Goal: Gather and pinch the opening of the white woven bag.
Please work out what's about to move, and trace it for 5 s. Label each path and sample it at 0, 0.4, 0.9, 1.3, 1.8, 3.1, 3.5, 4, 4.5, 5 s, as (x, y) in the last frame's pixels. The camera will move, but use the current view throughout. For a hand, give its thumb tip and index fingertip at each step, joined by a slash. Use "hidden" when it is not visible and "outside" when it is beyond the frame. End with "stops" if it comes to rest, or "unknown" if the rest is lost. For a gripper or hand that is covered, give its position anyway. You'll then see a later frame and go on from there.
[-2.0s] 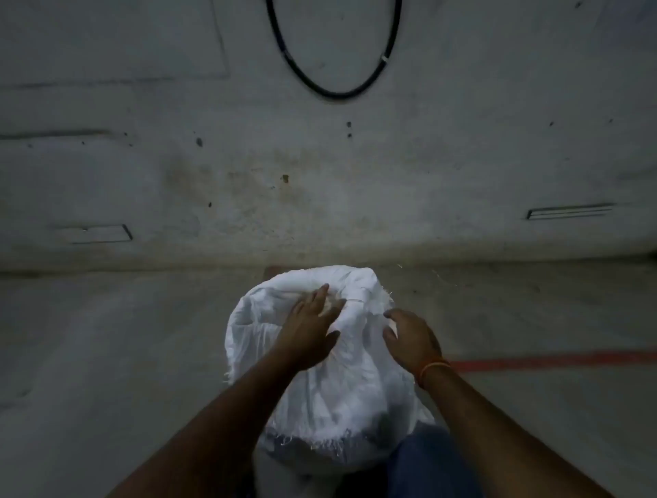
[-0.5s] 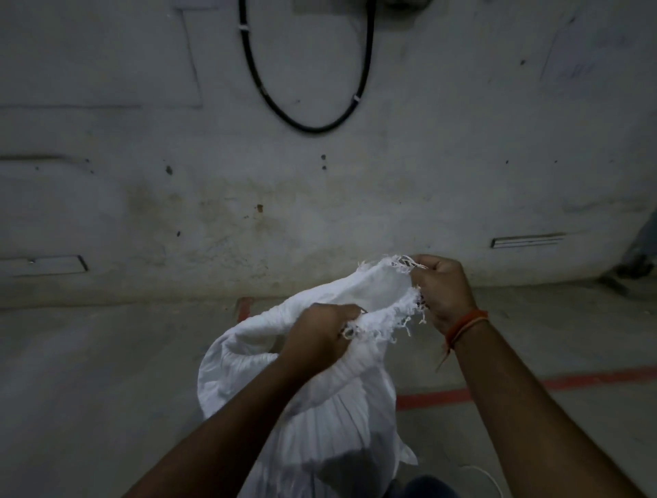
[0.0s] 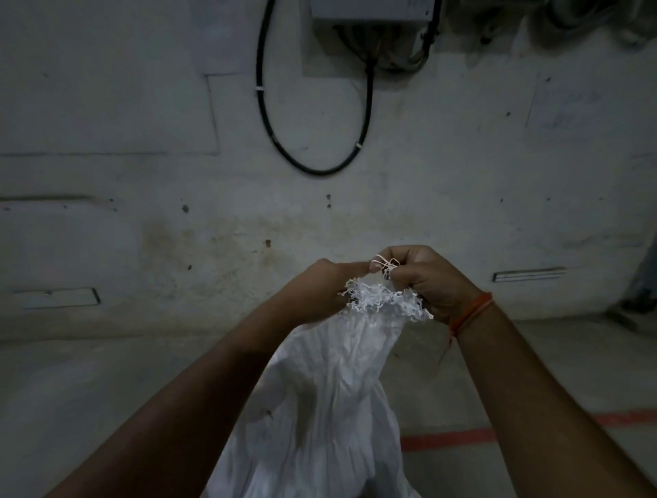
white woven bag: (320, 411) (319, 400) (317, 390) (317, 396) (319, 386) (317, 401) stops
left hand: (358, 290)/(376, 269) (329, 285)/(325, 290) (346, 288)/(334, 274) (340, 333)/(346, 284) (331, 291)/(314, 298) (330, 342)/(333, 292) (322, 311)/(315, 298) (330, 334)/(324, 322) (316, 304)/(313, 289) (334, 307)/(324, 301)
right hand: (394, 286)/(372, 274) (399, 281)/(388, 255) (374, 288)/(362, 285) (381, 300)/(364, 291) (405, 301)/(396, 285) (375, 319)/(375, 299) (387, 331)/(384, 318) (364, 311)/(357, 301) (389, 313)/(384, 297) (381, 318)/(395, 299)

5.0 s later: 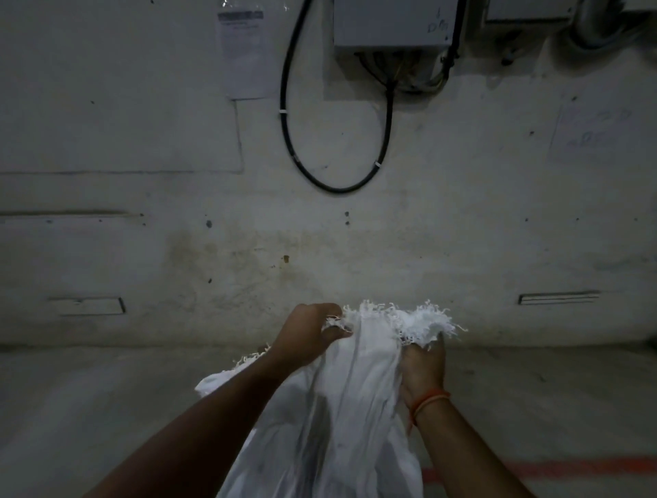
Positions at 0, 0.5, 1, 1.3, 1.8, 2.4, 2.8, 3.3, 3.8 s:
white woven bag: (334, 421) (325, 416) (326, 426) (323, 417) (327, 408) (317, 408) (306, 404) (309, 412) (309, 407)
left hand: (351, 328)/(340, 321) (336, 316)/(345, 306) (341, 350)/(344, 307) (288, 340)/(293, 326) (353, 311)/(351, 312) (323, 330)/(323, 304) (304, 301)/(312, 300) (318, 312)/(315, 302) (265, 290)/(273, 295)
right hand: (399, 340)/(414, 320) (338, 331)/(345, 311) (357, 321)/(358, 312) (373, 335)/(369, 331) (357, 316)/(346, 315) (342, 317)/(339, 308) (341, 299)/(340, 296) (328, 317)/(330, 308) (333, 315)/(330, 306)

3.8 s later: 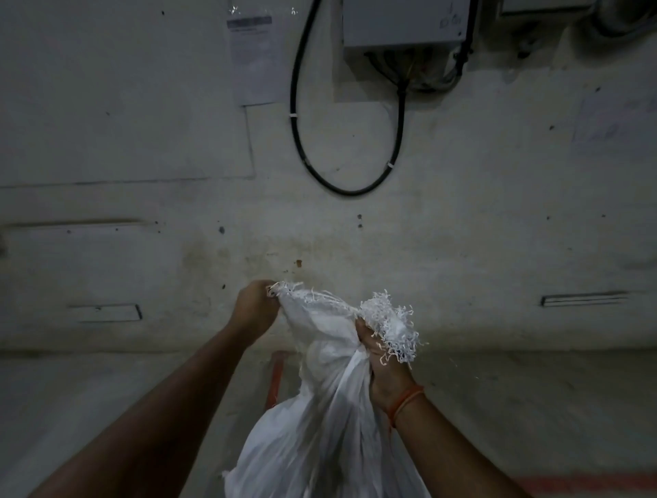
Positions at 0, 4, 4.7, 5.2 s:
white woven bag: (328, 421) hidden (351, 391) (335, 392)

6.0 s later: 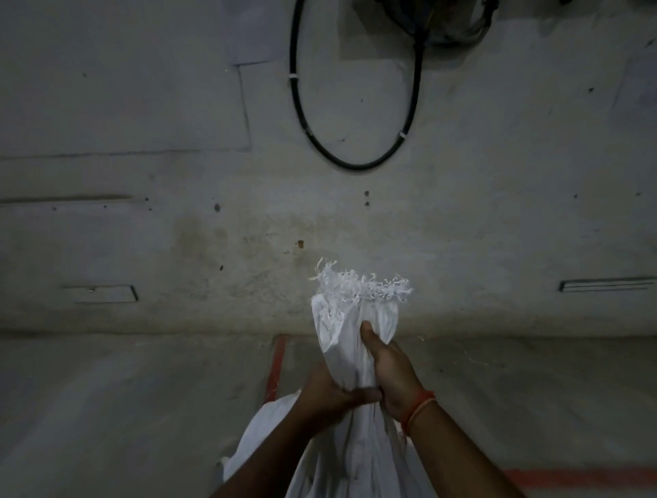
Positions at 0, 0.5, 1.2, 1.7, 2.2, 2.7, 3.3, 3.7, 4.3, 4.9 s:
white woven bag: (351, 421) (343, 453) (343, 489) outside outside outside outside outside outside outside
left hand: (373, 400)/(361, 349) (357, 374)/(350, 358) (368, 361)/(343, 339) (368, 436)/(359, 412) (361, 429)/(357, 409) (341, 409)/(348, 413) (348, 402)/(356, 411) (364, 438)/(361, 430) (371, 461)/(354, 435) (355, 445)/(357, 444)
right hand: (362, 324)/(351, 328) (349, 403)/(365, 372) (353, 390)/(346, 387) (347, 387)/(339, 405) (346, 391)/(347, 396) (328, 489)/(343, 412) (336, 449)/(343, 417) (346, 434)/(344, 432) (335, 435)/(330, 435) (333, 431)/(352, 422)

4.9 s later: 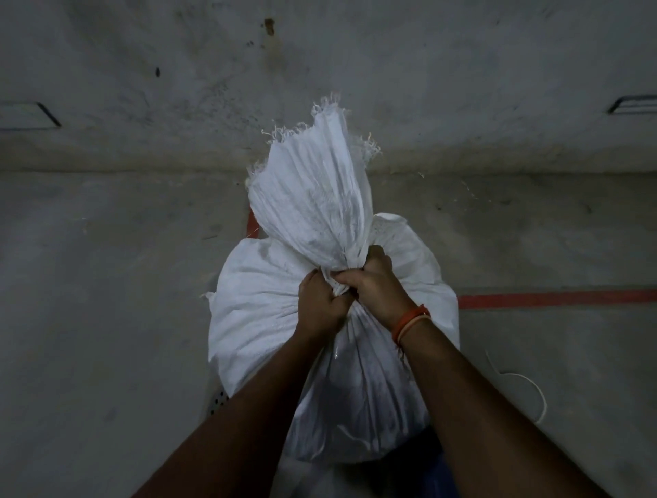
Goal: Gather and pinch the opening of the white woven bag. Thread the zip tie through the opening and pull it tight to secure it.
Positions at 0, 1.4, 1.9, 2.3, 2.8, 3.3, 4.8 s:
white woven bag: (337, 334) (335, 331) (318, 303) stops
white zip tie with tag: (538, 389) (538, 389) (538, 389) (538, 389) (538, 389) (546, 396) (436, 252)
left hand: (350, 284)/(352, 283) (366, 269)/(356, 253) (410, 268)/(384, 222) (587, 308)/(582, 304) (532, 368)/(532, 376) (495, 389)/(492, 389) (429, 297)/(443, 307)
right hand: (323, 272)/(347, 260) (357, 295)/(357, 244) (446, 271)/(448, 235) (632, 319)/(617, 294) (556, 408)/(550, 402) (513, 414)/(499, 415) (449, 234)/(444, 237)

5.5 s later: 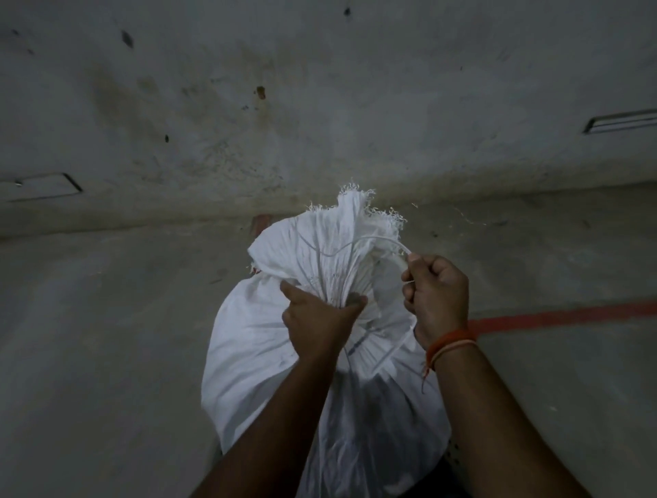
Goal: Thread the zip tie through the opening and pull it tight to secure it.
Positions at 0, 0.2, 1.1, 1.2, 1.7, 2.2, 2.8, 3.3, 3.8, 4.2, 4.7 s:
white woven bag: (328, 359) (332, 356) (329, 343) (328, 345) (323, 351) (323, 362) (312, 361) stops
white zip tie with tag: (404, 249) (391, 256) (364, 320) (365, 333) (324, 301) (321, 336) (323, 377) (295, 359) (295, 354) (302, 358) (308, 357)
left hand: (365, 293)/(283, 285) (343, 283)/(313, 286) (337, 287)/(326, 277) (337, 286)/(320, 270) (331, 289)/(331, 292) (281, 328)/(291, 312) (334, 360)/(333, 371) (303, 329)/(317, 336) (302, 323)/(318, 331) stops
right hand: (413, 256)/(409, 267) (405, 268)/(400, 275) (372, 270)/(365, 275) (350, 277)/(348, 283) (317, 334)/(319, 304) (338, 320)/(337, 331) (353, 361)/(347, 339) (351, 370)/(325, 345) (353, 356)/(327, 338) (351, 359)/(327, 341) (358, 366)/(329, 343)

